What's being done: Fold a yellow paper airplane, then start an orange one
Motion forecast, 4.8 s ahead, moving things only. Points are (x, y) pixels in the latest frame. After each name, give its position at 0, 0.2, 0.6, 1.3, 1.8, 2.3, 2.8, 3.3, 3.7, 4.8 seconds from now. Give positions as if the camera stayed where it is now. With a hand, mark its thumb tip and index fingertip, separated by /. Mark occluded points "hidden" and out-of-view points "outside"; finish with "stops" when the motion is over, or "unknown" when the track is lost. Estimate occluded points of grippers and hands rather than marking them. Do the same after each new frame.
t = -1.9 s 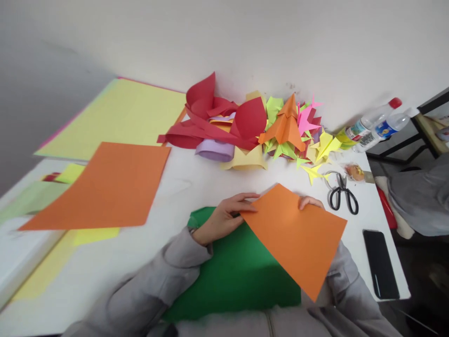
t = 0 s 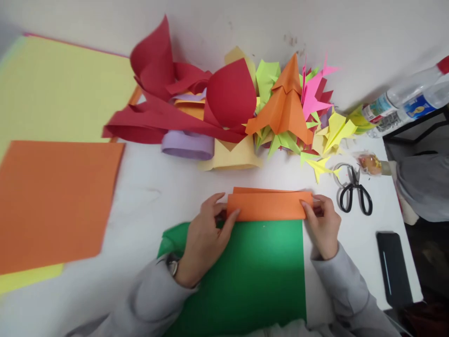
left hand: (234, 209)/(229, 194) (232, 214)/(230, 198) (267, 230)/(273, 210) (270, 234)/(272, 210) stops

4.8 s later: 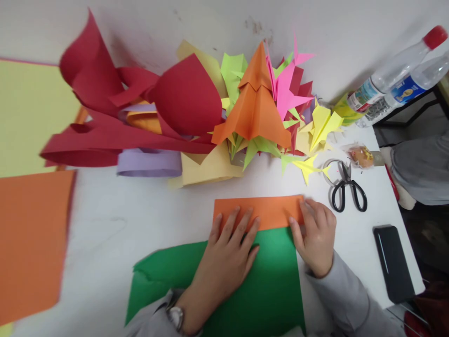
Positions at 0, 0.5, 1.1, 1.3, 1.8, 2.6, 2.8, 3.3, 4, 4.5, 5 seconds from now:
left hand: (260, 244)/(259, 220) (260, 245)/(259, 221) (262, 245)/(259, 221) (262, 245)/(260, 220) (263, 247)/(262, 220) (265, 252)/(265, 220) (265, 254)/(265, 220) unknown
right hand: (293, 218)/(299, 203) (265, 242)/(266, 222) (268, 240)/(267, 221) (268, 241)/(268, 222) (269, 240)/(268, 221) (266, 246)/(266, 220) (266, 245)/(266, 219) (267, 251)/(267, 220) (267, 251)/(267, 220) (269, 250)/(267, 222) (286, 232)/(283, 222)

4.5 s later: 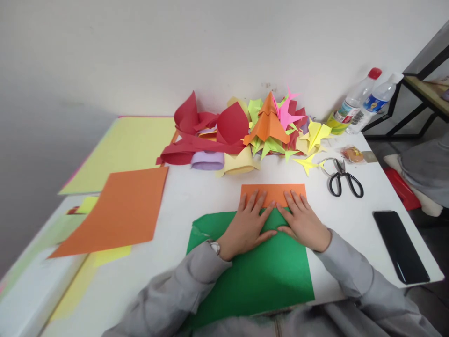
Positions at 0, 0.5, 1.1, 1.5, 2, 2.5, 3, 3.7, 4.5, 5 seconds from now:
small orange paper sheet: (274, 196) (273, 195) (274, 194) (273, 194) (273, 194) (273, 195) (273, 195) (269, 195) (255, 196) (251, 193)
right hand: (279, 228)/(276, 204) (291, 210)/(290, 205) (308, 210)/(307, 205) (283, 219)/(281, 203) (280, 219)/(281, 207) (280, 218)/(281, 207) (282, 212)/(280, 202) (275, 206)/(270, 206) (289, 200)/(283, 201) (303, 192)/(297, 191)

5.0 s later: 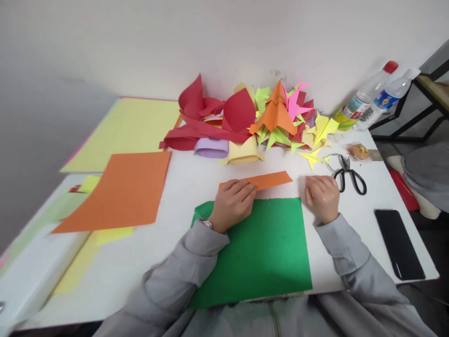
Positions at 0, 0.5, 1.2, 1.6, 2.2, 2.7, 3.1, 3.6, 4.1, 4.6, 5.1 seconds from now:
small orange paper sheet: (255, 183) (266, 192) (280, 185) (283, 182) (280, 183) (270, 191) (267, 193) (255, 187) (262, 191) (270, 188) (278, 183)
left hand: (255, 193)/(261, 193) (272, 207)/(278, 204) (255, 193)/(262, 191) (249, 190)/(259, 187) (261, 196)/(267, 192) (270, 202)/(273, 205) (272, 207)/(275, 209) (261, 195)/(261, 200) (271, 203)/(272, 206) (267, 200)/(269, 203) (252, 190)/(254, 195)
right hand: (307, 186)/(301, 185) (281, 201)/(275, 202) (296, 190)/(291, 190) (299, 189)/(291, 187) (295, 192)/(287, 190) (281, 202)/(275, 202) (279, 204)/(274, 205) (301, 189)/(296, 189) (281, 200)/(276, 201) (286, 198)/(279, 199) (296, 192)/(289, 192)

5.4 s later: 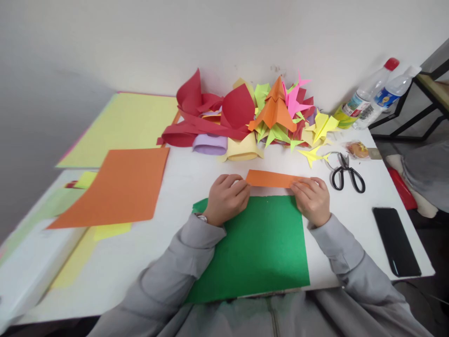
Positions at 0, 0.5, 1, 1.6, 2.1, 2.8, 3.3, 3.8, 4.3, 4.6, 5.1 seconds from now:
small orange paper sheet: (278, 180) (279, 179) (269, 183) (254, 178) (272, 195) (288, 202) (307, 187) (302, 190) (280, 203) (264, 176) (264, 178)
left hand: (249, 187)/(251, 191) (245, 184)/(249, 188) (263, 193)/(260, 198) (264, 190)/(264, 205) (271, 206)/(269, 212) (276, 204)/(266, 214) (277, 206)/(271, 214) (276, 206)/(261, 219) (274, 200)/(269, 203) (261, 186)/(260, 186) (270, 193)/(266, 188)
right hand: (296, 189)/(288, 188) (300, 188)/(290, 185) (289, 194)/(283, 193) (288, 195)/(281, 194) (294, 189)/(283, 186) (286, 194)/(286, 194) (307, 177)/(309, 175) (303, 179)/(303, 177) (280, 207)/(277, 208) (306, 185)/(290, 185) (281, 199)/(282, 192)

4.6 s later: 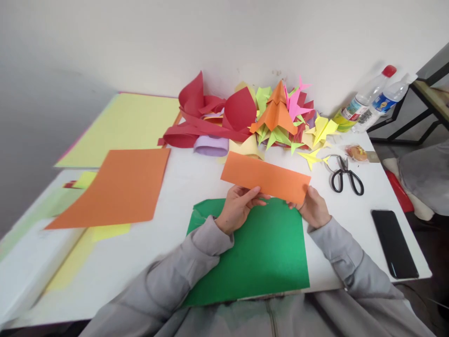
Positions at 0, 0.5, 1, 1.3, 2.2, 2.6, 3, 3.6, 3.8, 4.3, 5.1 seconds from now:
small orange paper sheet: (265, 178) (265, 180) (266, 179) (272, 187) (259, 179) (258, 177) (259, 175) (269, 188) (268, 190) (264, 192) (281, 183)
left hand: (263, 188)/(261, 188) (272, 195)/(267, 190) (270, 193)/(266, 198) (276, 199)/(268, 214) (263, 190)/(253, 206) (262, 190)/(252, 206) (260, 187)/(251, 195) (273, 201)/(269, 212) (275, 213)/(279, 213) (272, 206)/(278, 204) (253, 190)/(258, 192)
right hand: (306, 187)/(291, 187) (282, 201)/(283, 194) (292, 192)/(289, 191) (277, 199)/(278, 198) (291, 192)/(294, 186) (298, 187)/(302, 182) (300, 183)/(305, 174) (288, 197)/(278, 194) (284, 199)/(275, 198) (280, 204)/(271, 205) (299, 189)/(291, 190)

